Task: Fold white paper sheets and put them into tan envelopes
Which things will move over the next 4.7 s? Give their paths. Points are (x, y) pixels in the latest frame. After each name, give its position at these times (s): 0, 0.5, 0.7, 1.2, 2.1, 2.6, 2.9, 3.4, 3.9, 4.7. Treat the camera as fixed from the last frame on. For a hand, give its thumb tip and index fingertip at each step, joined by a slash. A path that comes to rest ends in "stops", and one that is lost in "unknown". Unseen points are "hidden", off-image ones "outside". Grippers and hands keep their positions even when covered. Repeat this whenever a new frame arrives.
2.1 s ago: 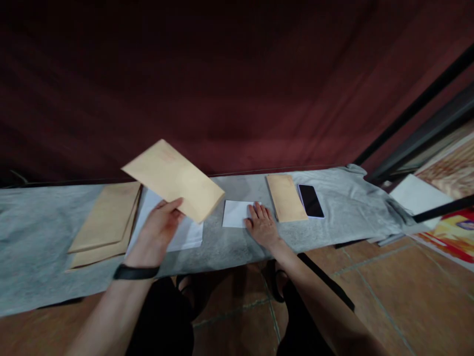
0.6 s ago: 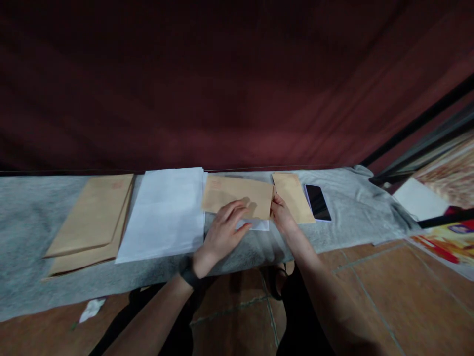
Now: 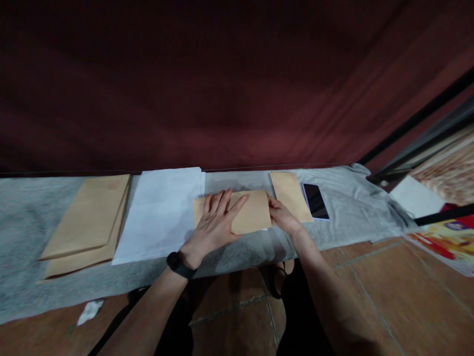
tan envelope: (233, 213) (234, 214) (239, 217) (241, 223) (203, 208) (204, 208) (202, 207) (215, 208) (225, 212) (230, 212)
folded white paper: (259, 229) (259, 229) (259, 229) (259, 229) (246, 214) (266, 193) (262, 201) (262, 206) (269, 208) hidden
left hand: (241, 234)/(245, 197) (239, 230)/(245, 199) (243, 234)/(245, 199) (243, 239)/(253, 208) (207, 225)/(209, 190) (209, 225)/(210, 189) (208, 224)/(210, 189) (218, 224)/(223, 191) (227, 228)/(236, 196) (232, 229)/(241, 198)
right hand: (259, 209)/(255, 205) (260, 209)/(258, 204) (272, 199)/(272, 198) (270, 223)/(264, 218) (258, 212)/(263, 211) (277, 194)/(277, 193) (271, 200)/(272, 202) (263, 204)/(266, 209) (259, 203)/(258, 211) (260, 207)/(261, 207)

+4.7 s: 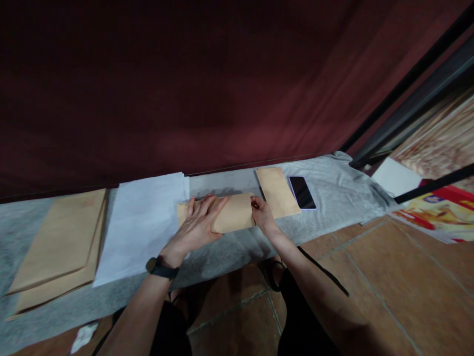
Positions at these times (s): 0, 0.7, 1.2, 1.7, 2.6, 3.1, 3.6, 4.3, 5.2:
tan envelope: (216, 215) (227, 192) (225, 196) (227, 204) (228, 210) (229, 207) stops
left hand: (220, 232)/(226, 199) (218, 206)/(198, 192) (233, 216)/(228, 209) (226, 226)/(224, 215) (235, 200)/(236, 188) (234, 221)/(237, 209) (228, 235)/(230, 217) (227, 236)/(226, 218) (228, 232)/(211, 206)
right hand: (247, 206)/(247, 206) (253, 202)/(253, 199) (253, 205)/(253, 204) (254, 208)/(252, 205) (235, 239)/(234, 218) (242, 231)/(234, 227) (235, 243)/(228, 228) (242, 247)/(239, 225) (234, 245)/(241, 222)

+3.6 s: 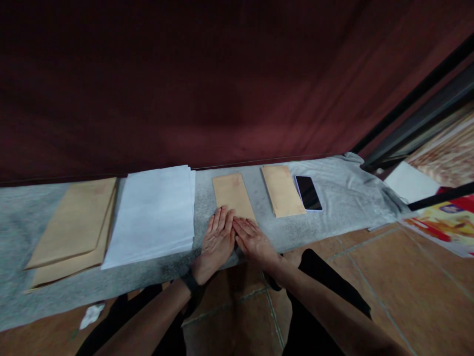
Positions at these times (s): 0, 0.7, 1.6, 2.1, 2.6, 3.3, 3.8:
tan envelope: (234, 202) (234, 203) (233, 201) (244, 188) (233, 204) stops
left hand: (231, 230)/(233, 213) (230, 231)/(230, 213) (231, 227)/(216, 200) (235, 213)/(221, 198) (231, 225)/(223, 200) (238, 215)/(242, 203) (241, 185)/(240, 175)
right hand: (238, 238)/(232, 223) (244, 243)/(242, 221) (236, 240)/(244, 218) (257, 208)/(251, 210) (250, 221)/(240, 229) (235, 250)/(235, 227) (233, 251)/(234, 225)

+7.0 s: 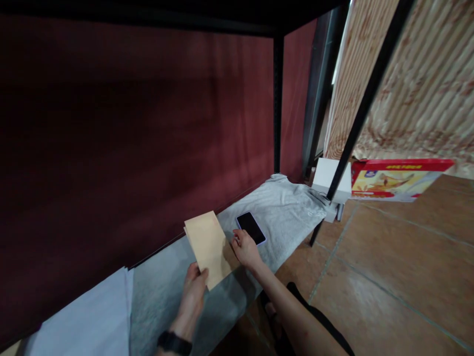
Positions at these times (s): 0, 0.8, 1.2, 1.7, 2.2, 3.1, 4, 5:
tan envelope: (211, 247) (194, 253) (203, 247) (221, 241) (222, 241) (224, 244) stops
small stack of tan envelopes: (207, 249) (192, 245) (203, 245) (220, 243) (221, 244) stops
white paper sheet: (85, 324) (85, 324) (85, 324) (85, 324) (85, 324) outside (98, 336) (116, 346)
left hand: (213, 268)/(208, 264) (206, 273)/(194, 263) (207, 268)/(199, 261) unknown
right hand: (233, 242)/(230, 235) (208, 254)/(210, 237) (217, 245)/(218, 231) (233, 240)/(229, 237) (224, 250)/(221, 250) (150, 319)/(147, 321) (175, 280)/(182, 271) (186, 278)/(190, 271)

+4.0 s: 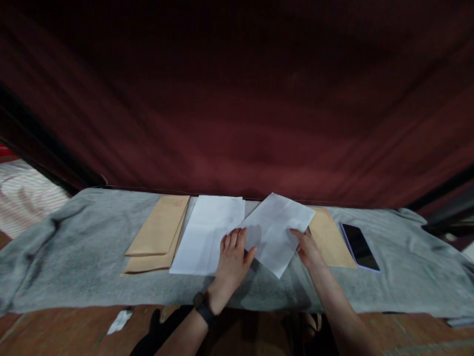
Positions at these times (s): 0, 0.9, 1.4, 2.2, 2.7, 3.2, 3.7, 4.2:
white paper sheet: (273, 232) (283, 248) (272, 249) (276, 245) (277, 245) (279, 245) (281, 245) (273, 244)
left hand: (253, 251)/(249, 233) (239, 252)/(244, 238) (232, 251)/(240, 237) (252, 255)/(254, 244) (262, 259)/(261, 241) (259, 263)/(258, 242) (261, 263)/(261, 246) (267, 219)/(265, 209)
right hand: (288, 231)/(289, 228) (298, 237)/(296, 233) (288, 242)/(290, 235) (291, 235)/(298, 220) (271, 253)/(271, 237) (286, 258)/(291, 240) (286, 255)/(287, 242) (273, 235)/(276, 223)

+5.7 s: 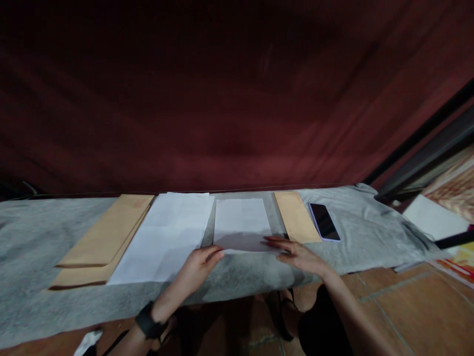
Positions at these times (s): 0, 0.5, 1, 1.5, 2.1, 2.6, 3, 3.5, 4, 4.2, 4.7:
left hand: (224, 255)/(227, 258) (224, 248)/(225, 248) (225, 236)/(226, 235) (221, 232)/(216, 240) (217, 235)/(219, 237) (218, 234)/(218, 235) (219, 232)/(217, 233) (219, 231)/(219, 232) (225, 232)/(227, 223) (247, 240)/(246, 225) (239, 237)/(234, 222)
right hand: (277, 256)/(264, 245) (274, 245)/(274, 253) (271, 232)/(272, 240) (270, 236)/(274, 240) (270, 232)/(270, 235) (271, 234)/(273, 236) (271, 237)/(275, 232) (245, 240)/(247, 225) (244, 242)/(247, 226) (249, 242)/(247, 227) (254, 239)/(257, 224)

